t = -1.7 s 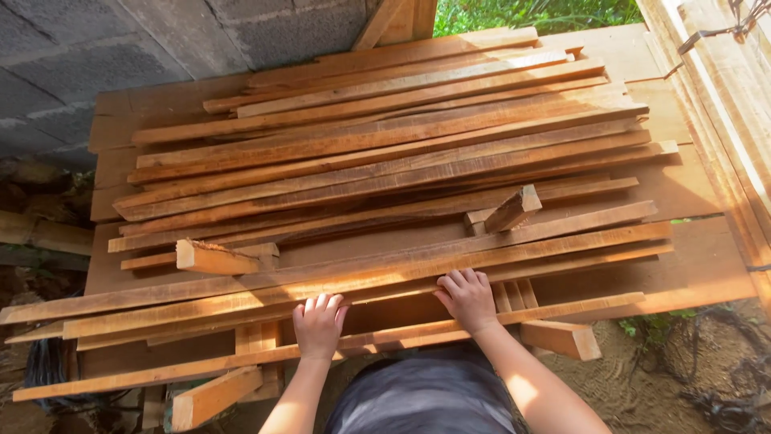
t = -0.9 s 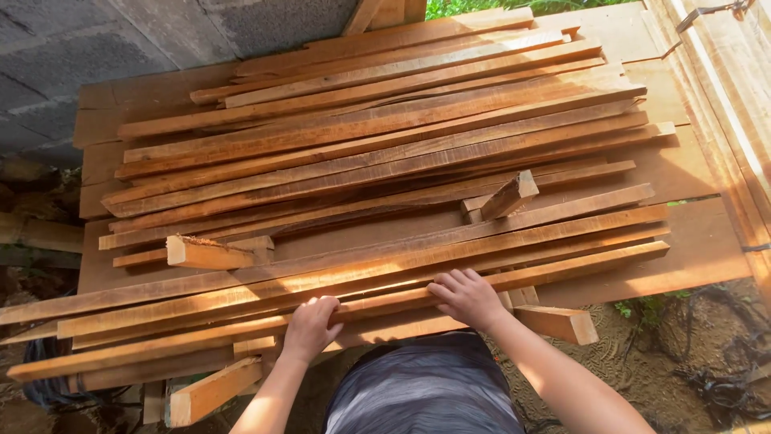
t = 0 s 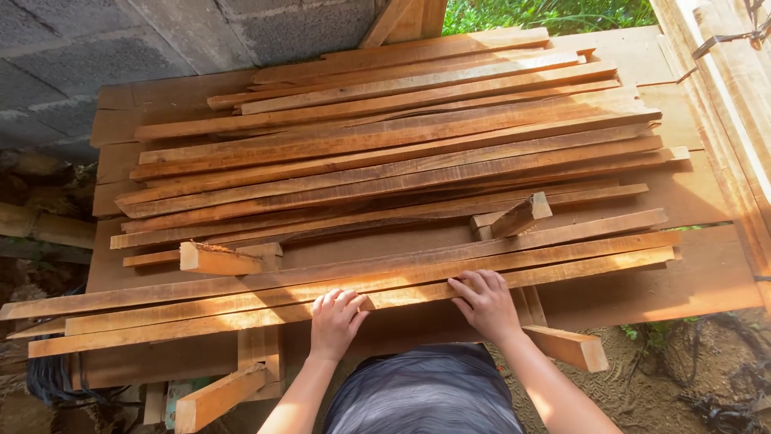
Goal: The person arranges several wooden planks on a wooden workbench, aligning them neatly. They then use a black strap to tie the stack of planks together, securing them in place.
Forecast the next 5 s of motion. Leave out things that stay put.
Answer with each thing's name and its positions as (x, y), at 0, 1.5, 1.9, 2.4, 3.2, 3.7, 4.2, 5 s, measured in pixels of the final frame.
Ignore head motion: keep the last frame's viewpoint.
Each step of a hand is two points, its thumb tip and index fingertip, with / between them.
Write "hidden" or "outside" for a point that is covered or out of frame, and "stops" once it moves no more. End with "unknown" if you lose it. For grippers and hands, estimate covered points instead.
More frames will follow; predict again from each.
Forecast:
long light wooden plank: (355, 303) (462, 284) (497, 279) (493, 281) (473, 285) (494, 280) (504, 272) (507, 275)
long orange-brown wooden plank: (373, 281) (373, 281) (373, 281) (373, 281) (373, 281) (373, 281) (373, 281) (457, 267)
left hand: (370, 312)/(366, 295) (494, 294)/(488, 237) (493, 294)/(490, 237) (586, 279)/(578, 218) (592, 283)/(579, 218) (594, 281)/(578, 217) (596, 280)/(581, 215) (594, 280)/(584, 218)
right hand: (452, 298)/(450, 281) (626, 265)/(628, 243) (649, 264)/(650, 242) (662, 260)/(675, 241) (647, 258)/(651, 253) (653, 266)/(659, 239) (684, 255)/(689, 234) (634, 205)/(615, 214)

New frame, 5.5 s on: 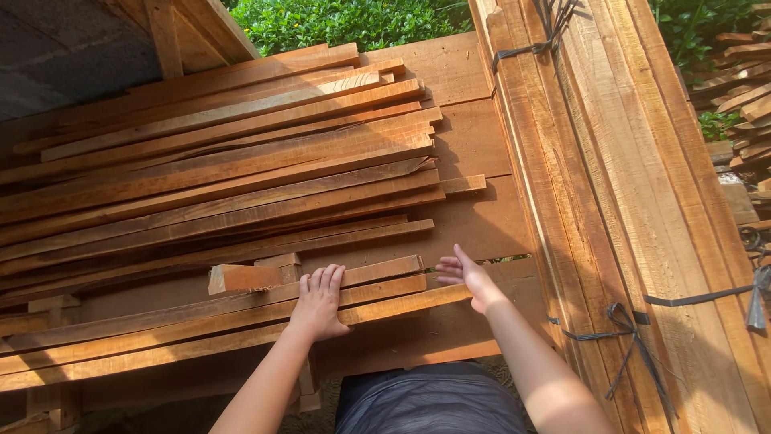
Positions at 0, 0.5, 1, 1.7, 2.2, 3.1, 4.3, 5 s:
long light wooden plank: (217, 345) (200, 345) (191, 345) (193, 345) (193, 345) (174, 354) stops
long orange-brown wooden plank: (205, 325) (205, 325) (205, 325) (194, 327) (194, 326) (173, 336) stops
left hand: (344, 332)/(340, 266) (346, 331)/(343, 266) (348, 331)/(344, 266) (355, 325)/(355, 264) (353, 326)/(352, 265) (338, 340)/(343, 300) (115, 380)/(83, 329) (103, 365)/(69, 330)
right hand: (459, 244)/(444, 261) (451, 246)/(422, 253) (437, 256)/(418, 256) (424, 252)/(415, 247) (428, 236)/(407, 247) (329, 323)/(331, 288) (148, 377)/(119, 321) (133, 373)/(104, 316)

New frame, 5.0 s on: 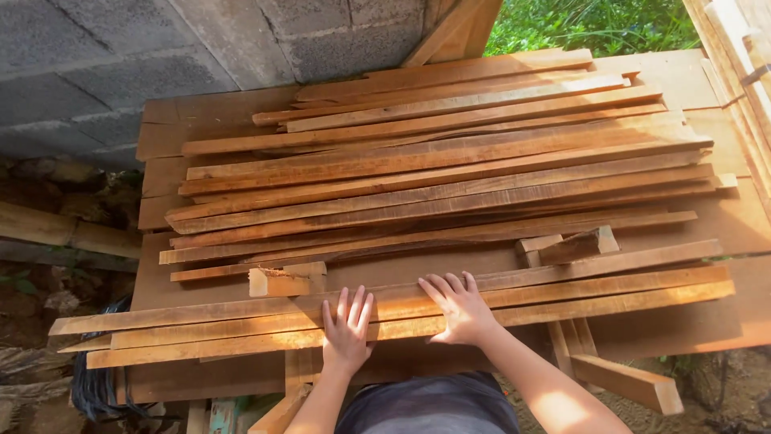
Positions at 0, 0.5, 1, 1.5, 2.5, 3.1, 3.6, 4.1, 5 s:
long light wooden plank: (416, 327) (388, 345) (367, 337) (385, 339) (350, 329) (363, 329) (364, 324) (392, 338) (392, 338)
long orange-brown wooden plank: (416, 307) (416, 307) (370, 321) (378, 318) (307, 312) (309, 312) (311, 309) (404, 318) (404, 318)
left hand: (374, 336)/(369, 295) (384, 343)/(397, 348) (352, 321)/(365, 305) (366, 322)/(381, 323) (197, 350)/(226, 328) (195, 358)/(222, 334) (202, 357)/(231, 340) unknown
right hand: (433, 341)/(422, 279) (404, 312)/(404, 294) (388, 306)/(397, 282) (385, 309)/(386, 280) (155, 298)/(213, 298) (178, 298)/(219, 295) (195, 317)/(210, 294) (378, 307)/(379, 274) (408, 267)/(407, 262)

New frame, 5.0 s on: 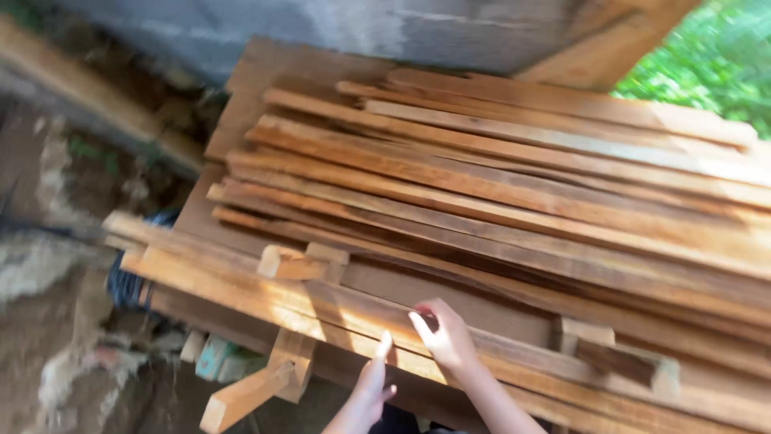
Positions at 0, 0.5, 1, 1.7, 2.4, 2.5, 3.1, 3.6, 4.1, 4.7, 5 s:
long light wooden plank: (385, 352) (443, 360) (459, 360) (417, 326) stops
long orange-brown wooden plank: (395, 338) (395, 338) (465, 342) (439, 307) stops
black tying strap: hidden hidden hidden hidden hidden hidden hidden hidden (110, 263) (208, 214) (263, 233)
left hand: (379, 337)/(393, 346) (508, 402)/(547, 343) (522, 400)/(554, 346) (422, 374)/(426, 334) (256, 332)/(250, 288) (254, 334)/(247, 289) (211, 329)/(219, 304) (109, 273)/(116, 263) (110, 271)/(118, 262) (101, 274)/(107, 270) (190, 297)/(203, 297)
right hand: (414, 318)/(417, 311) (584, 412)/(542, 403) (622, 408)/(584, 385) (464, 408)/(458, 401) (343, 330)/(376, 290) (343, 332)/(375, 292) (246, 305)/(274, 278) (115, 269)/(126, 268) (99, 263)/(107, 265) (203, 223)/(215, 205) (263, 236)/(262, 235)

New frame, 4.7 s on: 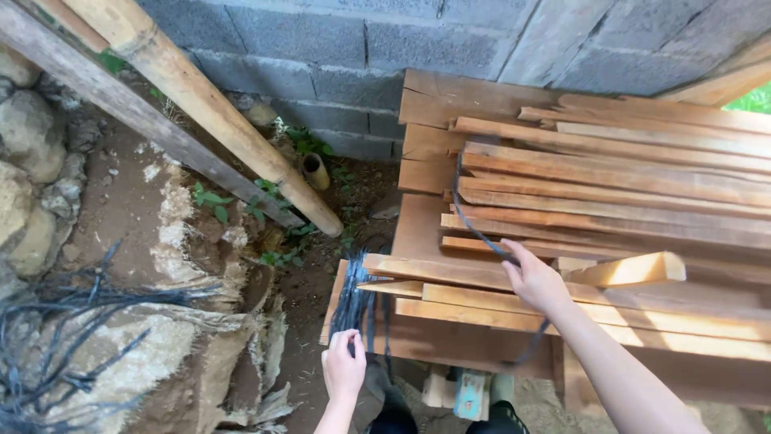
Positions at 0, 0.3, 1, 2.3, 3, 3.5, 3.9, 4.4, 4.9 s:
black tying strap: (506, 256) (519, 270) (544, 324) (566, 314) (541, 279) (549, 284) (555, 281) (547, 272) (559, 271)
left hand: (358, 340)/(358, 335) (446, 350)/(451, 347) (487, 352)/(496, 334) (590, 313)/(590, 308) (581, 292)/(571, 288) (575, 250)/(550, 260) (569, 281)/(555, 281) (559, 274)/(555, 275) (576, 282)/(570, 279)
right hand: (510, 266)/(507, 246) (525, 272)/(513, 272) (506, 281)/(515, 286) (599, 280)/(575, 266) (551, 283)/(538, 283) (544, 281)/(536, 282) (548, 264)/(543, 269) (558, 269)/(547, 268) (561, 266)/(549, 265)

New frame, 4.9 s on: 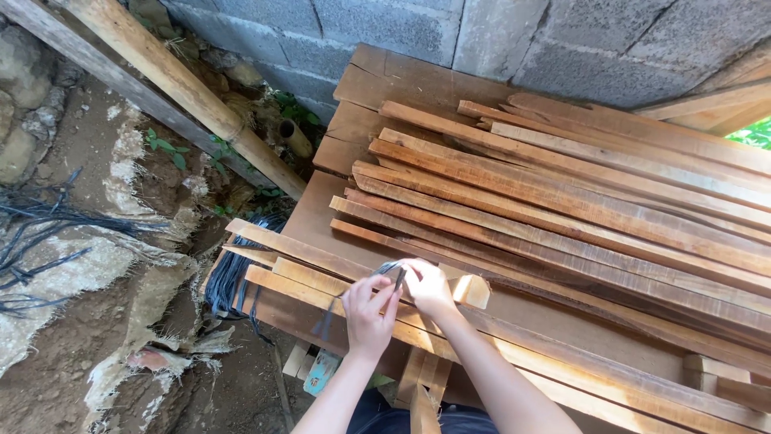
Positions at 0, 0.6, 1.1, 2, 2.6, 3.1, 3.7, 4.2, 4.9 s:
black tying strap: (396, 277) (402, 285) (401, 295) (408, 286) (403, 294) (406, 301) (403, 301) (403, 301) (393, 305)
left hand: (400, 292)/(397, 288) (406, 277)/(406, 275) (404, 293)/(402, 303) (404, 300)/(400, 322) (381, 296)/(386, 292) (400, 309)/(397, 323) (402, 304)/(398, 306) (399, 303)/(396, 303) (393, 308)/(392, 314)
right hand: (406, 272)/(400, 269) (409, 266)/(403, 270) (412, 292)/(403, 289) (416, 261)/(408, 267) (420, 259)/(410, 264) (411, 261)/(410, 270) (408, 270)/(412, 278) (411, 275)/(413, 283) (403, 282)/(406, 285)

